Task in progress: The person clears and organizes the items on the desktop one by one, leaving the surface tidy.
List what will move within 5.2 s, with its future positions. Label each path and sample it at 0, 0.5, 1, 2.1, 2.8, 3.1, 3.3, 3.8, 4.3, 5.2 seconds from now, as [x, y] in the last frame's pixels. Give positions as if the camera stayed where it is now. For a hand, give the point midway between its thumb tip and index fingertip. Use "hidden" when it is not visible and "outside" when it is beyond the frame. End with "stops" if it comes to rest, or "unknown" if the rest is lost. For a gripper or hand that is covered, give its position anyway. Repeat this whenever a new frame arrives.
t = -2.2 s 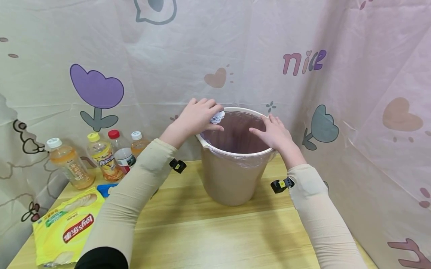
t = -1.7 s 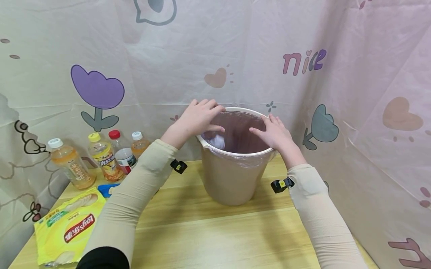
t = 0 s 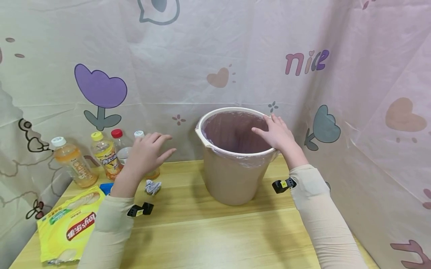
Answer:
crumpled paper ball: [153, 188] [153, 188] [153, 188] [153, 185] [152, 186] [152, 186] [152, 186] [153, 184] [154, 179] [165, 168]
left hand: [167, 145] [161, 158] [156, 168] [147, 182] [148, 187] [148, 188] [148, 187] [148, 186] [150, 179] [161, 170]

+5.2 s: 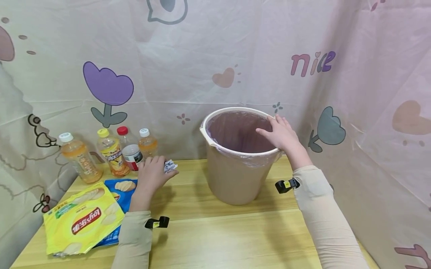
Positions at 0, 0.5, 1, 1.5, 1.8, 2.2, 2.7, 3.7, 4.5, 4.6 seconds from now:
crumpled paper ball: [170, 166] [174, 155] [177, 142] [182, 128] [190, 118] [207, 114] [222, 117] [232, 121] hidden hidden
left hand: [166, 167] [170, 156] [173, 144] [177, 129] [186, 120] [203, 116] [219, 119] [229, 122] stops

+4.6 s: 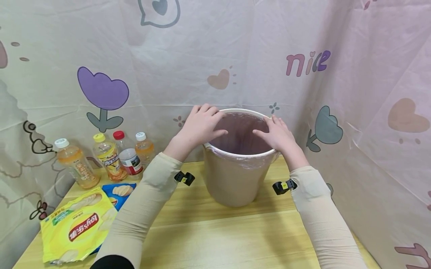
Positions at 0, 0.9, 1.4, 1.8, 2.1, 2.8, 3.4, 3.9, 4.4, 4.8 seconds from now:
yellow Lay's chip bag: [79, 225] [79, 225] [79, 225] [79, 225] [79, 225] [79, 225] [86, 219] [84, 219] [82, 218] [82, 215]
left hand: [221, 125] [182, 134] [157, 147] [136, 164] [122, 179] [97, 215] [96, 243] [87, 252] [84, 246] [88, 234]

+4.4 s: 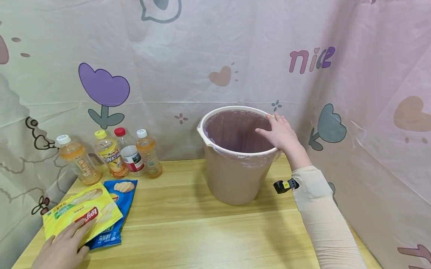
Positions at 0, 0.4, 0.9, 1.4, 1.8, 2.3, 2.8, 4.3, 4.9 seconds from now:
yellow Lay's chip bag: [82, 215] [81, 212] [80, 208] [79, 203] [80, 201] [82, 196] [105, 191] [133, 169] [150, 157]
left hand: [85, 242] [89, 230] [87, 220] [88, 211] [88, 210] [90, 205] [92, 198] [120, 170] [129, 159]

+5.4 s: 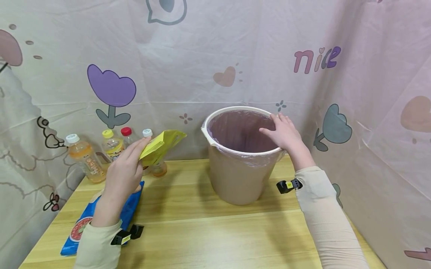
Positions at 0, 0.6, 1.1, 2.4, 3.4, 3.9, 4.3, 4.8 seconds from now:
yellow Lay's chip bag: [159, 147] [162, 134] [167, 123] [202, 139] [227, 139] [242, 147] stops
left hand: [136, 147] [137, 136] [141, 125] [200, 149] [218, 149] [228, 145] [225, 145] [221, 145]

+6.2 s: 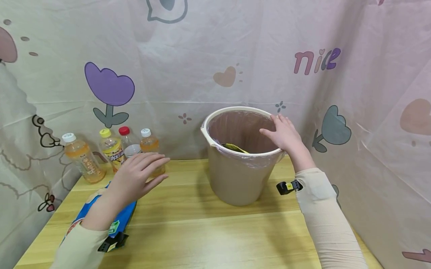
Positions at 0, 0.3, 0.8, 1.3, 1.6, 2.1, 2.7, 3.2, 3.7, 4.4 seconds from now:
blue Lay's chip bag: [119, 218] [119, 218] [119, 218] [119, 218] [119, 218] [119, 218] [105, 215] [105, 211] [104, 208] [99, 202]
left hand: [162, 170] [144, 179] [117, 197] [98, 220] [97, 234] [102, 243] [104, 243] [106, 237] [105, 233] [100, 223]

